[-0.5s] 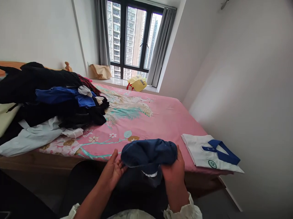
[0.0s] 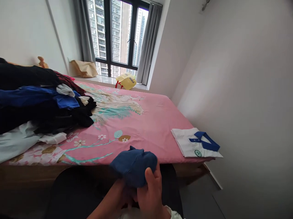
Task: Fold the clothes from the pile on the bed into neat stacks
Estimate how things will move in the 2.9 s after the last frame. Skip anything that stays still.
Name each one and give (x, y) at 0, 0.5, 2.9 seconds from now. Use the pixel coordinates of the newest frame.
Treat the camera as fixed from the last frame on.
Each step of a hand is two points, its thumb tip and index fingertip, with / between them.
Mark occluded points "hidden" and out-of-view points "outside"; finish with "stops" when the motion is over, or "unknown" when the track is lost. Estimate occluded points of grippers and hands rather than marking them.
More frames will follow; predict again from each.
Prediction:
blue denim shorts: (134, 167) (121, 151) (131, 168)
left hand: (131, 172)/(137, 181) (93, 157)/(94, 140) (132, 159)/(126, 161)
right hand: (151, 166)/(148, 154) (172, 132)/(167, 132) (160, 150)/(158, 138)

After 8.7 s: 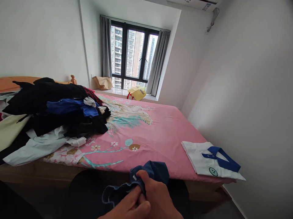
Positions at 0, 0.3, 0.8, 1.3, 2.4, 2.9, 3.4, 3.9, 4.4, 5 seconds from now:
blue denim shorts: (140, 178) (155, 190) (150, 160) (146, 142) (141, 158) (153, 152) (145, 137) (143, 131) (147, 143) (145, 168)
left hand: (143, 207)/(144, 187) (135, 212)/(137, 209) (130, 128)/(128, 129) (126, 144)/(130, 148) (118, 184)/(124, 175) (125, 135)/(129, 125) unknown
right hand: (142, 196)/(136, 176) (174, 172)/(169, 166) (174, 123)/(175, 123) (165, 160)/(163, 161) (167, 184)/(165, 171) (190, 139)/(181, 132) (173, 112)/(172, 112) (177, 122)/(176, 123) (189, 109)/(184, 115) unknown

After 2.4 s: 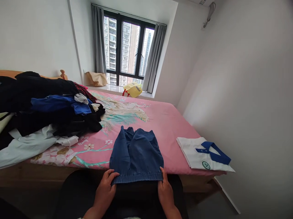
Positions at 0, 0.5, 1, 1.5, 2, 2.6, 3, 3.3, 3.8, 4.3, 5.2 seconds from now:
blue denim shorts: (136, 156) (146, 150) (138, 135) (136, 129) (140, 141) (137, 165) (85, 177) (92, 181) (107, 181) (115, 174) (125, 173)
left hand: (112, 182)/(119, 173) (116, 133)/(122, 122) unknown
right hand: (162, 179)/(160, 167) (183, 135)/(175, 128) (167, 108)/(166, 108) (171, 118)/(170, 119) (182, 105)/(178, 111) unknown

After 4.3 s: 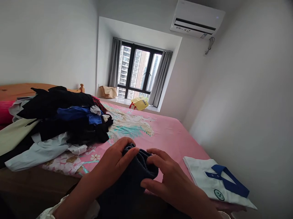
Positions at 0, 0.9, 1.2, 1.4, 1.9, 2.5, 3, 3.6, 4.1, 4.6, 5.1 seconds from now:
blue denim shorts: (128, 186) (137, 187) (142, 192) (149, 192) (158, 174) (148, 142) (142, 166) (141, 165) (140, 165) (141, 165) (132, 160)
left hand: (137, 148)/(136, 149) (147, 163)/(147, 148) (134, 189)/(135, 177) (134, 202)/(129, 201) (130, 195)/(134, 191) (119, 137)/(124, 130) (109, 174)/(116, 170) (131, 173)/(135, 167) (147, 163)/(148, 155) (153, 166)/(150, 156) (132, 165)/(136, 163)
right hand: (144, 185)/(147, 168) (147, 165)/(154, 160) (151, 169)/(156, 159) (155, 167)/(157, 159) (177, 143)/(177, 140) (185, 138)/(183, 135) (178, 175)/(176, 170) (169, 162)/(169, 171) (167, 165)/(167, 171) (168, 163)/(166, 166) (141, 147)/(146, 144)

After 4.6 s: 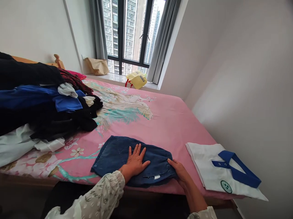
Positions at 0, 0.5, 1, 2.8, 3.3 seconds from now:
blue denim shorts: (134, 161) (118, 161) (111, 162) (128, 178) (176, 169)
left hand: (149, 161)/(146, 148) (120, 166)/(127, 159) (105, 178)/(111, 176) unknown
right hand: (167, 159)/(165, 161) (130, 144)/(139, 136) (133, 154)/(140, 148) (154, 179)/(146, 168) (203, 183)/(191, 168)

